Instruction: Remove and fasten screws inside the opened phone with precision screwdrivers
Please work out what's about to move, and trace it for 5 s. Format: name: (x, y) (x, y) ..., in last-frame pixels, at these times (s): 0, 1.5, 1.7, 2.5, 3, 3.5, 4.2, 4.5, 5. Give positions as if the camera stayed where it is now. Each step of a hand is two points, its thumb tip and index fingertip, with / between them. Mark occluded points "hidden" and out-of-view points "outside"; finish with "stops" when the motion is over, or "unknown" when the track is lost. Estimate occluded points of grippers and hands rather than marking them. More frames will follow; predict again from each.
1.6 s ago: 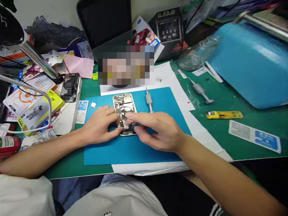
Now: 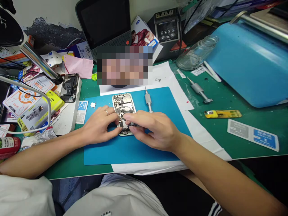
dark gray precision screwdriver: (132, 124) (140, 100) (140, 103) (143, 103) stops
silver precision screwdriver: (148, 100) (148, 100) (148, 100) (151, 95) (154, 95) (156, 97) (161, 93) (162, 93) (139, 126)
left hand: (122, 127)/(116, 126) (119, 119)/(117, 124) (119, 119)/(117, 124) (119, 118)/(118, 124) (118, 119)/(117, 124) (119, 119)/(117, 124) (119, 119)/(116, 125) (116, 118)/(116, 124) (104, 116)/(116, 116)
right hand: (132, 127)/(123, 120) (145, 109)/(136, 112) (147, 110)/(135, 111) (152, 105)/(144, 101) (153, 102)/(146, 93) (152, 98)/(147, 96) (156, 97)/(151, 88) (156, 98)/(167, 72) (135, 127)/(142, 123)

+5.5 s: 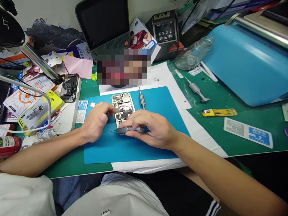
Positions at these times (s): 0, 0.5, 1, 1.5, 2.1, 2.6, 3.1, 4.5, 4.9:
dark gray precision screwdriver: (142, 100) (142, 100) (142, 100) (142, 100) (142, 100) (142, 100) (142, 100) (141, 99) (161, 103)
silver precision screwdriver: (127, 130) (138, 117) (146, 109) (143, 111) (167, 94) (153, 101) (147, 96) (153, 94) (153, 94)
left hand: (106, 115)/(115, 117) (112, 113)/(116, 118) (121, 119)/(124, 112) (119, 117)/(121, 117) (120, 122)/(121, 124) (121, 129)/(123, 130) (121, 130)/(122, 131) (122, 128)/(120, 129) (123, 128)/(120, 129)
right hand: (126, 134)/(129, 131) (136, 120)/(148, 118) (145, 109)/(161, 105) (143, 111)/(157, 107) (160, 93)/(153, 93) (150, 100)/(142, 100) (150, 102)/(139, 101) (144, 107)/(139, 109) (177, 89)/(158, 98)

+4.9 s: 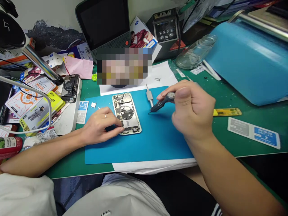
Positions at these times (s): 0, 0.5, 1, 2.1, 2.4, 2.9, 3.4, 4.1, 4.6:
dark gray precision screwdriver: (162, 103) (157, 101) (162, 99) (148, 116) (146, 118) stops
right hand: (178, 89)/(159, 98) (159, 92)/(158, 88) (155, 103)/(152, 86) (142, 122)/(152, 114) (140, 123)/(146, 117) (140, 124)/(143, 115) (139, 125)/(143, 116) (140, 124)/(145, 115) (139, 124)/(142, 115)

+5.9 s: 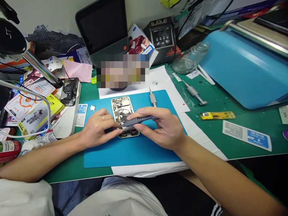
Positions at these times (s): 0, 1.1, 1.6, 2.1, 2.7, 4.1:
dark gray precision screwdriver: (139, 121) (137, 126) (135, 126) (130, 126) (125, 128) hidden
left hand: (123, 131)/(120, 130) (121, 131)/(111, 134) (119, 131)/(111, 135) (122, 135)/(113, 135) (124, 138)/(113, 135) (124, 136)/(114, 133)
right hand: (135, 127)/(138, 112) (136, 129)/(135, 115) (134, 130)/(132, 117) (130, 129)/(124, 119) (125, 131)/(118, 120) (117, 134)/(106, 126)

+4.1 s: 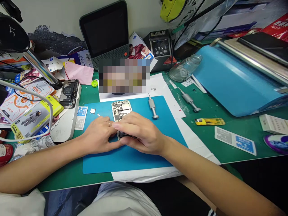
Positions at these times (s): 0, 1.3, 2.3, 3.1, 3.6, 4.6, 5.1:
dark gray precision screwdriver: hidden hidden (123, 131) (124, 130) (146, 111) (142, 110) (142, 110)
left hand: (125, 140)/(115, 136) (125, 140)/(114, 136) (126, 139)/(117, 136) (125, 141)/(117, 136) (126, 143)/(113, 138) (99, 120)/(102, 121) (95, 129)/(98, 121)
right hand: (120, 139)/(111, 130) (121, 139)/(112, 129) (122, 134)/(113, 128) (123, 133)/(113, 126) (140, 115)/(149, 92) (149, 106)/(145, 99) (149, 107)/(141, 103)

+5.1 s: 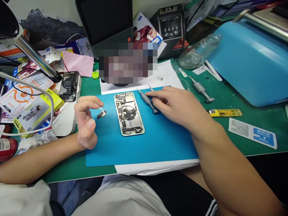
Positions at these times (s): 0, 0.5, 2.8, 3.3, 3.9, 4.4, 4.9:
silver precision screwdriver: (154, 94) (160, 99) (159, 104) (158, 107) (157, 113) (140, 136) (139, 137)
left hand: (95, 123)/(98, 113) (100, 122)/(104, 114) (131, 159)/(132, 163) (120, 120)/(111, 134) (112, 115)/(114, 122) (116, 117)/(116, 125) (116, 117)/(117, 123)

